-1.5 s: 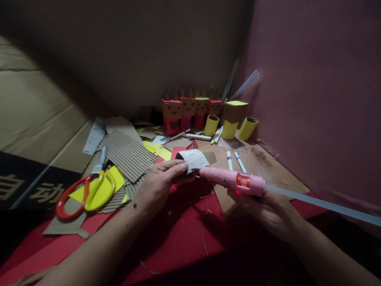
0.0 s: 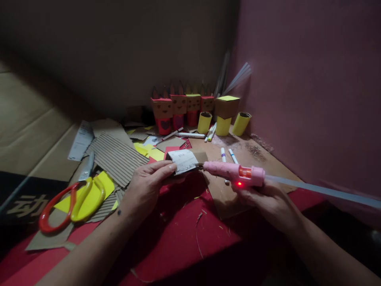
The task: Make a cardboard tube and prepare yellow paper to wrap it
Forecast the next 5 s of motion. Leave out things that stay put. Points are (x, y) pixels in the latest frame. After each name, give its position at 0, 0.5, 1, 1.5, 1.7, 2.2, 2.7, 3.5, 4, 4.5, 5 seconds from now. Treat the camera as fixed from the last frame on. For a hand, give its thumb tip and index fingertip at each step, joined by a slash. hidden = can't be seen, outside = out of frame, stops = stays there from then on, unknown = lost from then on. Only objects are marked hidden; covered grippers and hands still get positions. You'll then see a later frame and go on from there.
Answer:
pink hot glue gun: (239, 173) (243, 172) (247, 170) (248, 170) (248, 170) (263, 151) (254, 155) (260, 160) stops
cardboard tube piece with white label: (187, 161) (187, 160) (186, 160) (186, 160) (186, 160) (184, 157) (185, 157) (196, 156) (188, 157) stops
left hand: (180, 165)/(185, 163) (179, 164)/(184, 161) (179, 163)/(182, 164) (177, 163)/(182, 162) (178, 163)/(182, 162) (176, 161)/(179, 158) (175, 162)/(178, 160) (177, 166)/(183, 156) (182, 168)/(176, 154) (181, 165)/(180, 153) (180, 164)/(180, 153)
right hand: (238, 190)/(222, 175) (241, 184)/(223, 171) (246, 183)/(228, 174) (246, 181)/(230, 169) (246, 182)/(230, 171) (264, 156)/(261, 141) (264, 158)/(255, 141) (209, 153)/(213, 152) (201, 153)/(207, 157) (202, 153)/(207, 162) (201, 154)/(204, 161)

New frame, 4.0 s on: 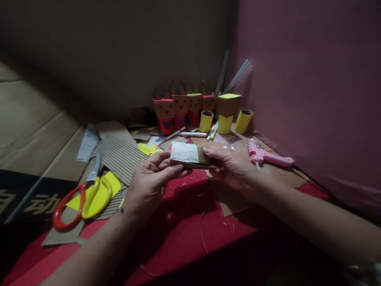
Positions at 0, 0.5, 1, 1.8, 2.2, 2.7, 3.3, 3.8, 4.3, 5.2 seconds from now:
cardboard tube piece with white label: (190, 155) (190, 155) (190, 155) (185, 155) (185, 155) (186, 155) (185, 156) (186, 157) (187, 159) (179, 153)
left hand: (185, 166)/(179, 152) (184, 163)/(182, 151) (183, 161)/(183, 151) (178, 159)/(178, 153) (178, 161)/(176, 154) (178, 161)/(178, 155) (177, 161)/(176, 154) (179, 162)/(178, 154) (187, 168)/(185, 158) (178, 160)/(179, 157)
right hand: (203, 150)/(209, 155) (204, 151)/(210, 159) (203, 151)/(207, 159) (199, 155)/(198, 159) (195, 168)/(188, 158) (194, 162)/(185, 153) (194, 164)/(184, 154) (194, 164)/(187, 163) (196, 164)/(185, 155) (184, 163)/(176, 152)

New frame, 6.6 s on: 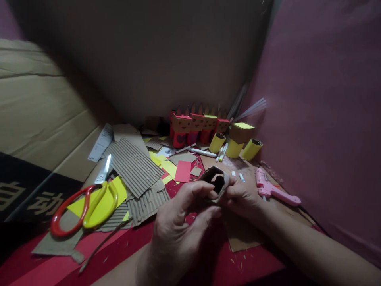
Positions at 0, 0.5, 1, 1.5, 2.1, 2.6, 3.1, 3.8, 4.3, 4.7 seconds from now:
cardboard tube piece with white label: (217, 183) (212, 180) (213, 177) (215, 171) (214, 190) (205, 186) (206, 175) (209, 179) stops
left hand: (214, 209)/(218, 195) (213, 200)/(211, 200) (215, 191)/(213, 186) (212, 196)/(210, 182) (196, 194)/(199, 179) (199, 188)/(198, 175) (203, 184)/(202, 179) (204, 182)/(205, 180) (203, 182)/(203, 178) (203, 183)/(201, 176)
right hand: (221, 197)/(212, 184) (219, 195)/(210, 183) (217, 188)/(212, 181) (225, 184)/(216, 169) (225, 197)/(215, 188) (213, 195)/(205, 183) (215, 186)/(210, 180) (218, 184)/(214, 174) (217, 185)/(212, 175) (215, 187)/(208, 174)

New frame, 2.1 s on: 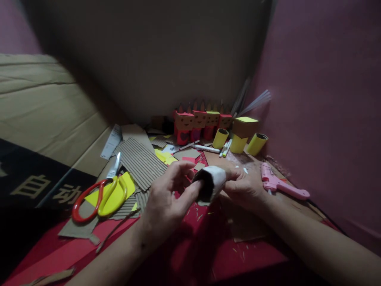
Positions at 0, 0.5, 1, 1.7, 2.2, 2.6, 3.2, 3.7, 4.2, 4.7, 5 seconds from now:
cardboard tube piece with white label: (213, 181) (205, 178) (206, 168) (209, 171) (207, 172) (207, 173) (208, 172) (207, 173) (208, 170) (207, 170) (208, 173)
left hand: (195, 185)/(198, 171) (200, 180)/(199, 168) (203, 176)/(203, 172) (204, 175)/(206, 174) (203, 175)/(204, 172) (204, 176)/(202, 169) (208, 181)/(204, 170) (205, 176)/(204, 172) (203, 173)/(205, 170) (204, 177)/(205, 172) (208, 178)/(206, 174)
right hand: (224, 188)/(214, 179) (213, 186)/(205, 175) (215, 178)/(210, 172) (218, 176)/(213, 166) (217, 177)/(212, 167) (215, 178)/(208, 166) (216, 176)/(209, 170) (215, 180)/(207, 169) (216, 178)/(211, 170) (217, 177)/(209, 166) (217, 176)/(210, 172)

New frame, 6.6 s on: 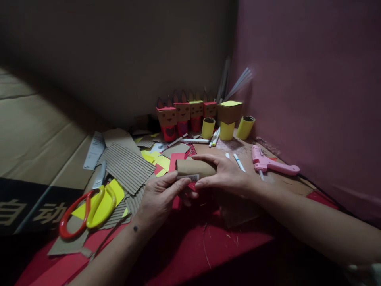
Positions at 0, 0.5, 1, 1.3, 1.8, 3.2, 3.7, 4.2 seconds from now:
cardboard tube piece with white label: (195, 169) (195, 169) (207, 199) (204, 207) (206, 196) (198, 170) (194, 169) (192, 173)
left hand: (191, 179)/(196, 182) (189, 174)/(190, 174) (191, 185)/(191, 184) (194, 186)/(193, 180) (189, 181)/(188, 182) (190, 178)/(189, 183) (185, 172)/(188, 173) (188, 173)/(192, 173)
right hand: (195, 185)/(191, 158) (194, 179)/(190, 160) (201, 186)/(193, 172) (200, 189)/(204, 180) (201, 181)/(193, 168) (198, 180)/(193, 158) (197, 177)/(192, 159) (195, 185)/(186, 162)

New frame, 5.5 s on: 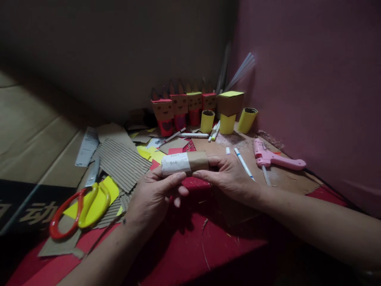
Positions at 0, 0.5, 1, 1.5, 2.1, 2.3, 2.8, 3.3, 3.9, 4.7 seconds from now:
cardboard tube piece with white label: (185, 164) (181, 163) (188, 162) (182, 162) (189, 160) (191, 159) (190, 160) (191, 156) (188, 157) (200, 166)
left hand: (188, 173)/(188, 168) (190, 174)/(189, 164) (191, 177)/(189, 174) (184, 176)/(183, 174) (187, 175)/(187, 167) (191, 176)/(193, 164) (182, 177)/(186, 180) (179, 169)/(182, 168) (175, 163)/(180, 165) (188, 179)/(174, 151)
right hand: (194, 174)/(187, 167) (196, 169)/(206, 175) (196, 176)/(185, 168) (192, 172)/(184, 172) (193, 173)/(186, 169) (195, 171)/(191, 170) (201, 158)/(196, 156) (199, 164)/(194, 157) (201, 168)/(196, 163) (192, 181)/(190, 165)

